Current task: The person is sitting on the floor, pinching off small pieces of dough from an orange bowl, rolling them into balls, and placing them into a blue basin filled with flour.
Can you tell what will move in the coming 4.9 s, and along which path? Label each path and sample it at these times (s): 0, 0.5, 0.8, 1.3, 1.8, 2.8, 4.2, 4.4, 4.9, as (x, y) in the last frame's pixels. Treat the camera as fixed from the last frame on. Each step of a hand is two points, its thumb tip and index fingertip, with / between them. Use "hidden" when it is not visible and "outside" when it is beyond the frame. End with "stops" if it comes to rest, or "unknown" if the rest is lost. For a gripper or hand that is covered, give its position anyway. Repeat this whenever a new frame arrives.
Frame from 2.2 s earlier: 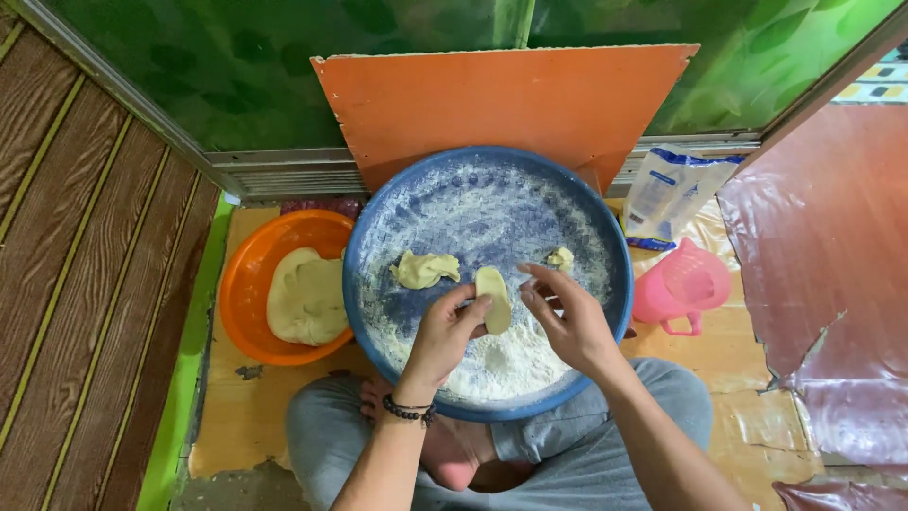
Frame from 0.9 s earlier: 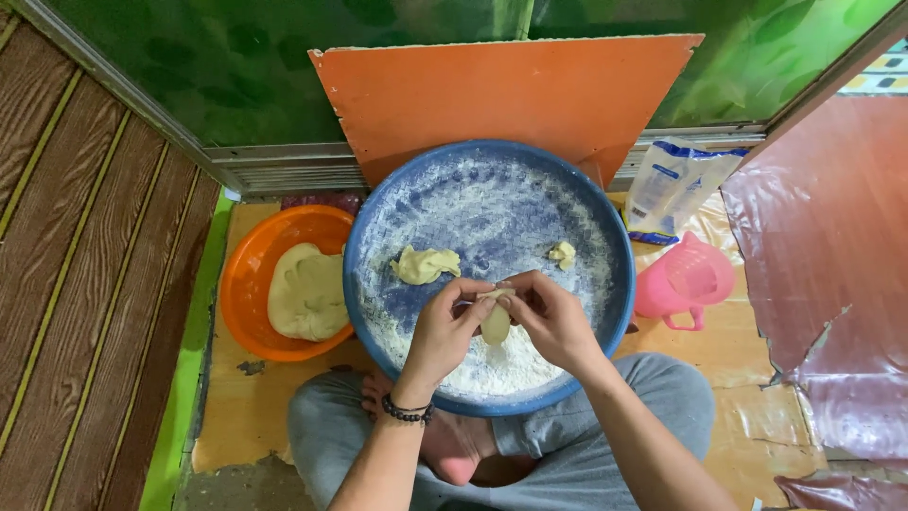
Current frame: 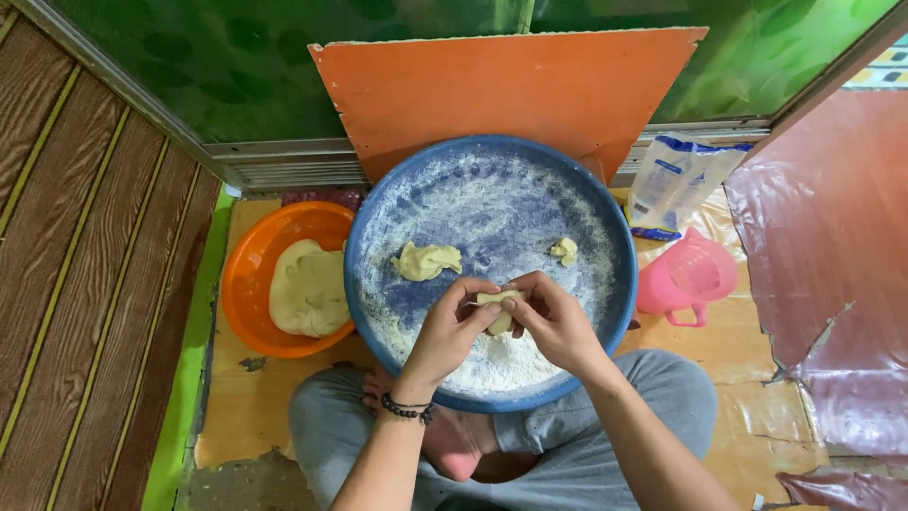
small dough piece: (498, 308) (481, 304) (396, 278) (387, 275) (461, 283) (501, 294) hidden hidden hidden
larger irregular dough lump: (426, 260) (426, 260) (423, 258) (399, 297) (404, 297) (426, 301) stops
left hand: (499, 304)/(497, 291) (478, 303)/(479, 294) (397, 287)/(392, 274) (389, 284)/(374, 259) (460, 292)/(452, 275) (500, 311)/(506, 299) (458, 278)/(471, 283) (424, 274)/(438, 266) (508, 325)/(503, 325)
right hand: (512, 301)/(505, 291) (487, 310)/(487, 294) (431, 282)/(434, 236) (417, 308)/(406, 283) (466, 291)/(465, 270) (501, 279)/(499, 268) (483, 316)/(482, 278) (525, 299)/(508, 261) (483, 298)/(486, 243)

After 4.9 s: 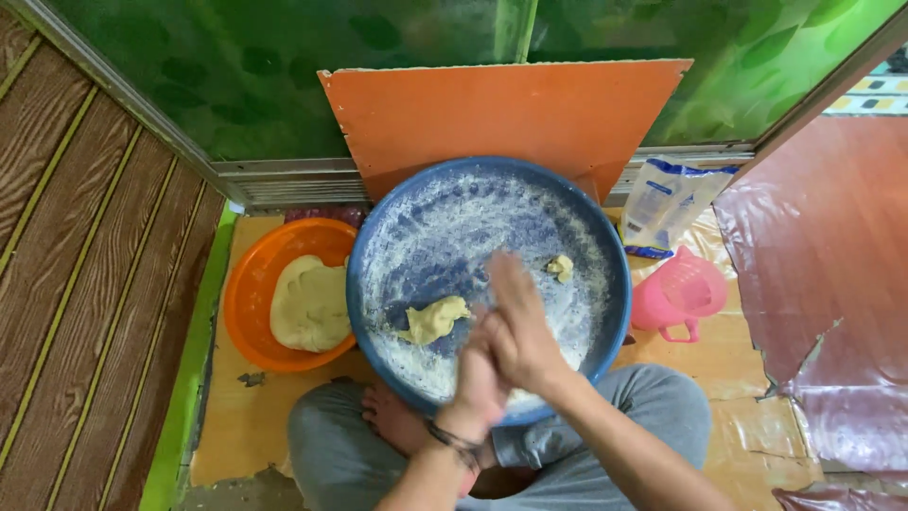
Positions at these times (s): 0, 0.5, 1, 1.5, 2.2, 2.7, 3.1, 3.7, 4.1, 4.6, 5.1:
small dough piece: hidden hidden hidden hidden (543, 312) (487, 340) hidden hidden hidden (501, 334) (492, 314)
left hand: (509, 339)/(504, 339) (497, 338)/(524, 328) (464, 324)/(515, 300) (500, 337)/(518, 308) (431, 311)/(448, 315) (465, 299)/(489, 294) (490, 338)/(523, 317) (495, 324)/(529, 313) (454, 316)/(505, 297) (492, 331)/(509, 309) (471, 309)/(496, 290)
right hand: (484, 312)/(488, 259) (452, 376)/(451, 305) (443, 374)/(441, 306) (496, 327)/(492, 289) (547, 320)/(538, 297) (518, 301)/(515, 272) (477, 325)/(478, 275) (467, 320)/(478, 264) (454, 394)/(449, 324) (509, 286)/(505, 246) (489, 326)/(491, 283)

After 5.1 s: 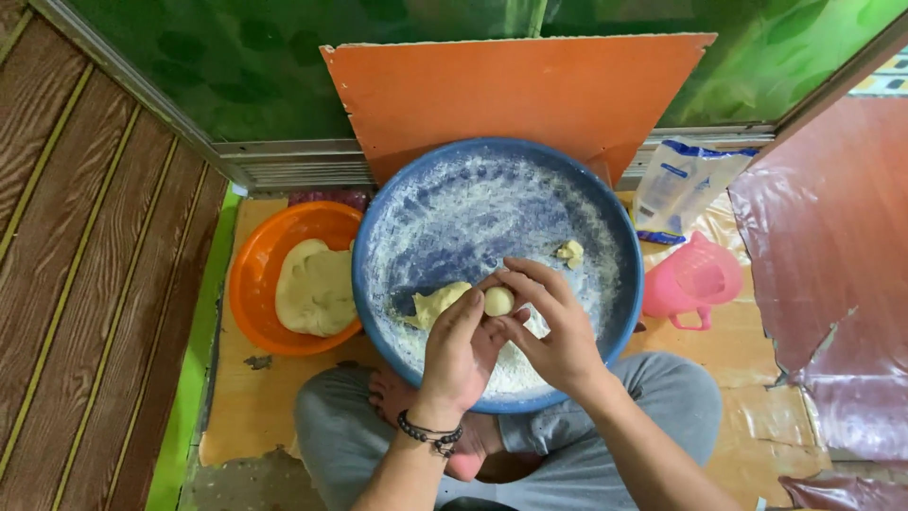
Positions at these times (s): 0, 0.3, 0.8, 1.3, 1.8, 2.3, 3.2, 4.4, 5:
small dough piece: (498, 301) (495, 300) (510, 294) (497, 299) (505, 301) (498, 302) (503, 299) (519, 303) (520, 309)
left hand: (477, 296)/(502, 277) (479, 296)/(497, 266) (487, 304)/(499, 271) (505, 305)/(494, 285) (519, 315)/(504, 288) (505, 308)/(499, 296) (486, 301)/(494, 287) (509, 313)/(516, 307) (518, 336)/(529, 332)
right hand: (495, 313)/(498, 269) (491, 312)/(500, 274) (502, 308)/(509, 271) (506, 312)/(504, 285) (511, 305)/(511, 296) (514, 306)/(506, 289) (517, 304)/(512, 287) (506, 309)/(493, 286) (505, 290)/(493, 303)

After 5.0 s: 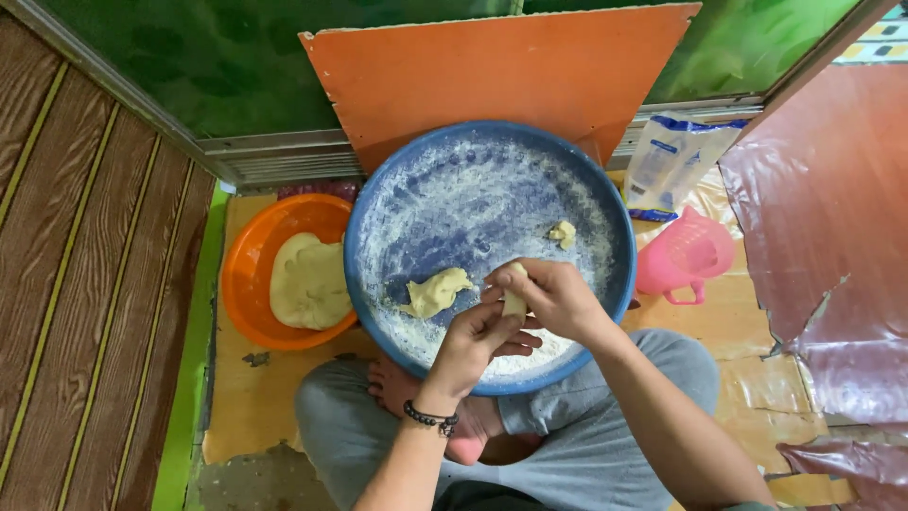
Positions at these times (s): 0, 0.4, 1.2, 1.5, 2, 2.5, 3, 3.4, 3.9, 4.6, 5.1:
small dough piece: (515, 291) (515, 291) (503, 295) (500, 294) (494, 300) (490, 298) (487, 290) (482, 282) (482, 287) (483, 294) (479, 300)
left hand: (515, 318)/(526, 314) (516, 321)/(529, 308) (495, 308)/(507, 285) (474, 295)/(500, 282) (461, 289)/(498, 281) (473, 291)/(496, 277) (470, 282)/(486, 263) (476, 283)/(486, 263) (479, 287)/(490, 283) (483, 290)/(487, 281) (473, 280)/(488, 274)
right hand: (500, 272)/(488, 286) (512, 250)/(489, 269) (491, 257)/(479, 265) (496, 254)/(480, 262) (487, 275)/(474, 269) (489, 277)/(482, 268) (487, 286)/(479, 272) (493, 292)/(485, 267) (493, 296)/(487, 280) (567, 263)/(567, 255) (580, 243)/(572, 229)

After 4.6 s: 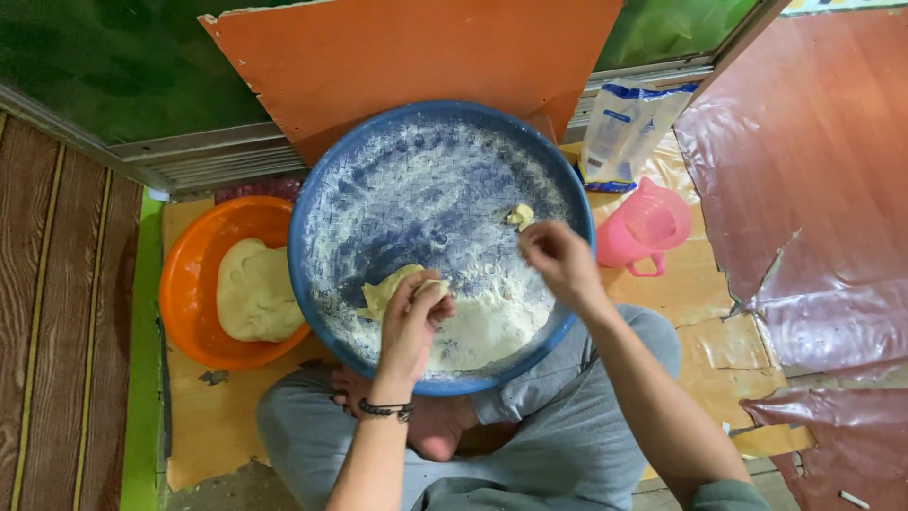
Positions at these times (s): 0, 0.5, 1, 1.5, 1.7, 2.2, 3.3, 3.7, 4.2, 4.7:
small dough piece: (437, 288) (431, 298) hidden hidden hidden hidden (493, 264) (489, 274) (445, 323) hidden
left hand: (437, 285)/(441, 274) (422, 278)/(438, 269) (443, 271)/(450, 234) (361, 295)/(404, 246) (377, 379)/(442, 272) (436, 324)/(458, 326) (462, 278)/(455, 249) (404, 304)/(411, 290) (415, 283)/(442, 270) (386, 293)/(440, 247)
right hand: (521, 246)/(521, 239) (533, 225)/(524, 211) (398, 298)/(387, 237) (379, 392)/(356, 306) (382, 391)/(365, 293) (432, 325)/(430, 243) (492, 273)/(488, 246) (495, 280)/(491, 269) (444, 290)/(434, 264) (385, 371)/(369, 302)

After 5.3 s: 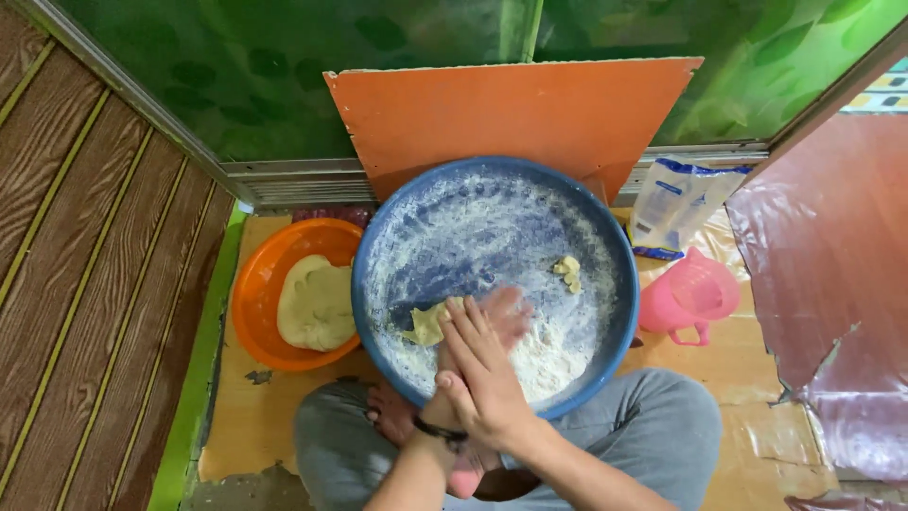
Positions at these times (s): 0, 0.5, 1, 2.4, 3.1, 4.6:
small dough piece: hidden hidden hidden (490, 321) (461, 353) (459, 303)
left hand: (460, 318)/(495, 295) (495, 320)/(532, 300) (461, 312)/(494, 291) (475, 313)/(502, 310) (436, 301)/(469, 278) (435, 297)/(460, 282)
right hand: (439, 374)/(439, 315) (466, 323)/(472, 264) (436, 335)/(442, 265) (478, 339)/(481, 297) (476, 340)/(480, 267) (478, 317)/(479, 279)

